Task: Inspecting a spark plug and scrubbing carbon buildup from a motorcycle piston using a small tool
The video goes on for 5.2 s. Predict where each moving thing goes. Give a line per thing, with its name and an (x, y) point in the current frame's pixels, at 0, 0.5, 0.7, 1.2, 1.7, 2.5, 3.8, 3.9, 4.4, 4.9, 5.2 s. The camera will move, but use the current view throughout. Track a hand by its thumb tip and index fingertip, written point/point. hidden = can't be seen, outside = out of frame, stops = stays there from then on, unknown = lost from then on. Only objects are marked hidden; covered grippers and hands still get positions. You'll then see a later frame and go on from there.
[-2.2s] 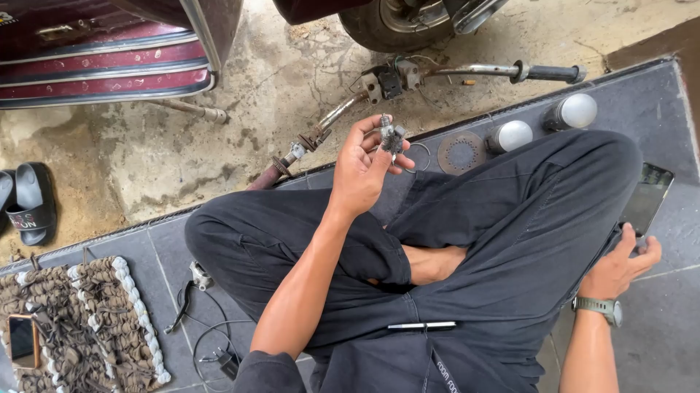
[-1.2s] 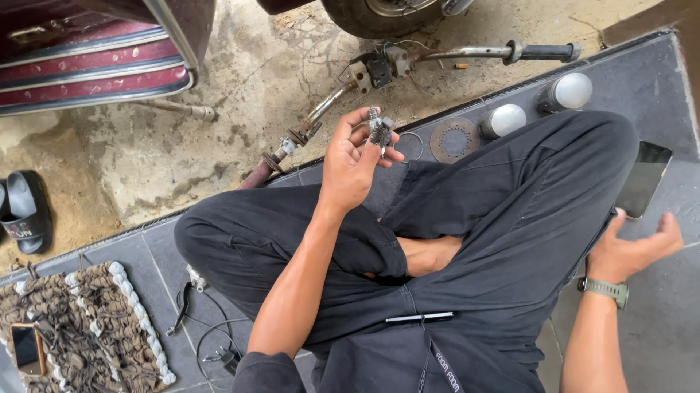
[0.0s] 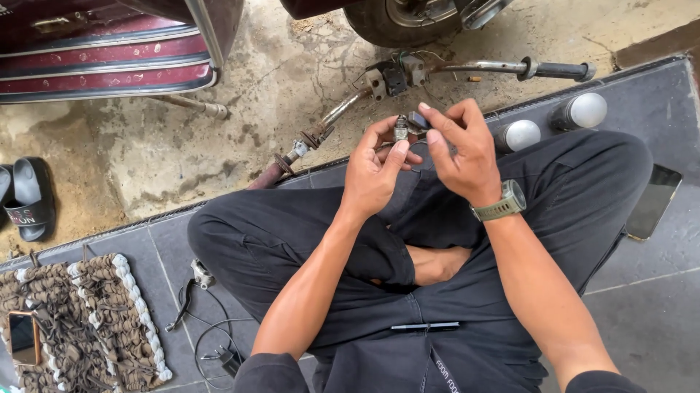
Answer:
small blue-handled brush: (429, 124) (433, 126) (581, 111) (688, 215) (698, 227) (685, 226) (692, 212) (693, 211) (695, 236) (685, 239) (683, 230)
right hand: (429, 132)/(419, 106) (435, 130)/(426, 106) (577, 117)/(585, 94) (660, 200)/(680, 218) (674, 210)/(689, 230) (661, 209)/(682, 233) unknown

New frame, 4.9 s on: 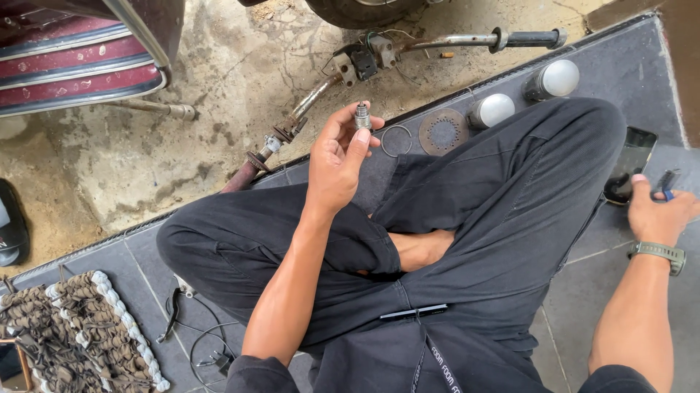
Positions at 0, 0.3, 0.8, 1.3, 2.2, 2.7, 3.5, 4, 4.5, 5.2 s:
small blue-handled brush: (667, 193) (665, 185) (690, 196) (442, 141) (646, 212) (652, 206) (656, 206) (690, 157) (530, 144) (375, 104)
left hand: (366, 136)/(366, 107) (366, 136)/(366, 106) (365, 135)/(365, 106) (369, 135)/(371, 108) (368, 134)/(369, 105) (366, 137)/(365, 107) (365, 136)/(366, 108) (364, 137)/(364, 109) (373, 136)/(374, 108) (355, 126)/(356, 97)
right hand: (639, 174)/(665, 195) (640, 167)/(666, 190) (681, 177)/(673, 199) (434, 142)/(439, 132) (620, 207)/(648, 218) (624, 193)/(654, 209) (642, 192)/(655, 210) (668, 139)/(676, 166) (540, 156)/(539, 148) (381, 105)/(382, 107)

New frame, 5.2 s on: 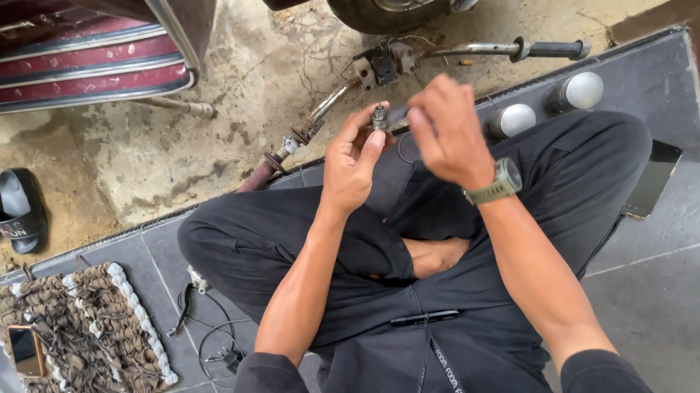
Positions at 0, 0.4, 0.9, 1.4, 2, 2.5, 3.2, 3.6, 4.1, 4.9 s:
spark plug: (380, 121) (378, 125) (381, 128) (377, 129) (390, 156) (398, 172) (410, 169) stops
small blue-handled brush: (404, 112) (418, 113) (421, 106) (538, 73) (513, 81) (433, 108) (430, 95) (409, 125) (408, 122) outside
metal piston: (512, 122) (512, 122) (512, 122) (512, 122) (476, 101) (399, 132) (359, 135) (363, 131) (365, 141) (400, 5)
left hand: (381, 133)/(384, 105) (380, 138)/(384, 108) (379, 135)/(383, 105) (378, 146)/(380, 116) (382, 173)/(384, 158) (392, 172)/(379, 139) (377, 146)/(346, 121) (367, 128)/(354, 127) (352, 133)/(358, 106) outside
right hand: (410, 114)/(410, 116) (424, 109)/(420, 108) (418, 106)/(415, 109) (516, 70)/(533, 69) (474, 113)/(492, 75) (408, 130)/(416, 108) (422, 102)/(420, 84) (402, 128)/(399, 118) (400, 128)/(395, 118) outside

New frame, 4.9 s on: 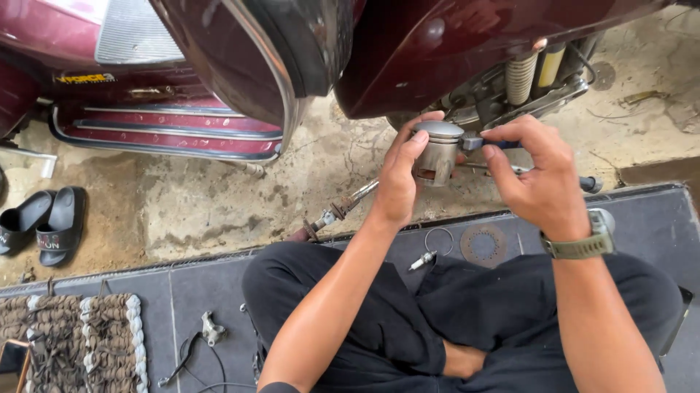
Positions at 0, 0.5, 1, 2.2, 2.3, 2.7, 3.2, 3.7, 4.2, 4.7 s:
small blue-handled brush: (494, 143) (480, 137) (468, 131) (448, 150) (447, 151) (455, 147) stops
metal piston: (436, 153) (435, 143) (427, 137) (421, 148) (420, 147) (422, 153) (414, 153) (417, 153) (420, 150) (422, 145)
left hand: (420, 138)/(438, 113) (408, 125)/(438, 117) (403, 117)/(431, 110) (394, 132)/(423, 126) (393, 133)/(421, 126) (396, 138)/(419, 131) (387, 140)/(410, 129) (394, 144)/(410, 128) (404, 147)/(412, 130) (424, 154)/(414, 125)
right hand: (488, 153)/(487, 140) (476, 136)/(474, 130) (463, 131)/(462, 126) (453, 148)/(450, 148) (451, 149)/(447, 148) (457, 146)/(448, 143) (453, 149)/(446, 147) (453, 145)/(446, 142) (452, 147)/(445, 143) (457, 143)/(449, 141)

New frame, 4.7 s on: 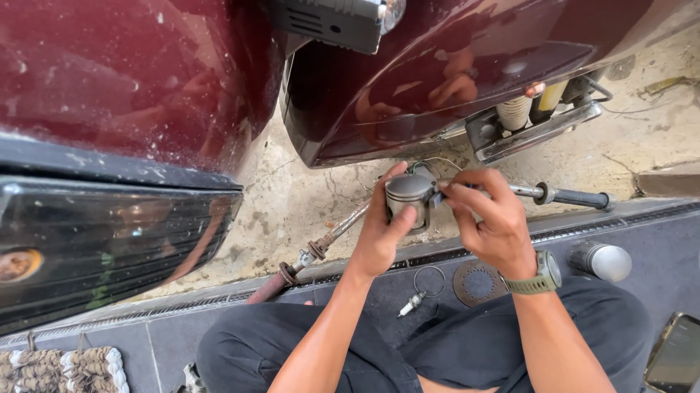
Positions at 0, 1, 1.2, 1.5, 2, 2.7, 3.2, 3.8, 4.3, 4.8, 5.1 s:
small blue-handled brush: (448, 194) (470, 198) (470, 199) (469, 200) (462, 203) (444, 201) (446, 194) (447, 192) (445, 195) (442, 200) (442, 200)
left hand: (411, 209)/(402, 163) (442, 244)/(415, 178) (438, 243)/(414, 180) (434, 240)/(414, 179) (422, 233)/(405, 171) (405, 218)/(405, 171) (403, 221)/(401, 171) (400, 221)/(399, 171) (401, 220)/(399, 171) (398, 214)/(400, 173) (392, 211)/(401, 177)
right hand: (451, 192)/(441, 191) (462, 200)/(455, 195) (465, 208)/(458, 202) (466, 205)/(457, 201) (459, 211)/(453, 202) (454, 206)/(442, 193) (454, 199)/(443, 185) (453, 199)/(444, 187) (451, 203)/(441, 190) stops

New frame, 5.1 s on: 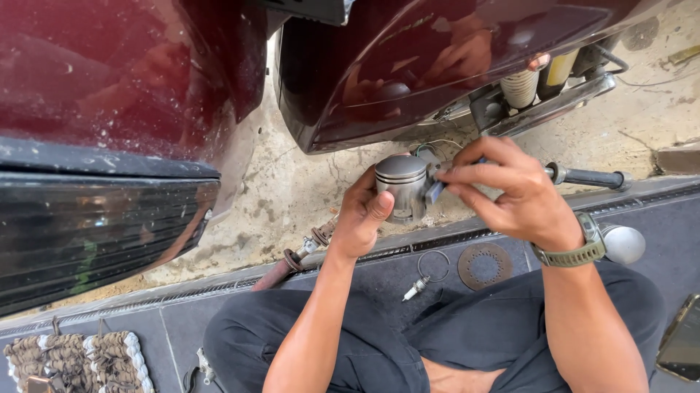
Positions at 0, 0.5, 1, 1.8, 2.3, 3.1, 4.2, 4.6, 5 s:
small blue-handled brush: (445, 184) (445, 191) (450, 181) (453, 181) (447, 189) (445, 193) (447, 190) (462, 185) (457, 186)
left hand: (393, 197)/(403, 162) (392, 194)/(405, 164) (386, 186)/(409, 163) (407, 194)/(410, 152) (403, 192)/(411, 155) (407, 193)/(411, 155) (409, 197)/(413, 157) stops
right hand: (455, 191)/(442, 177) (454, 197)/(440, 184) (461, 186)/(447, 172) (463, 188)/(450, 177) (457, 194)/(444, 184) (456, 197)/(442, 187) (457, 196)/(442, 185) (464, 194)/(455, 181) (458, 196)/(449, 184)

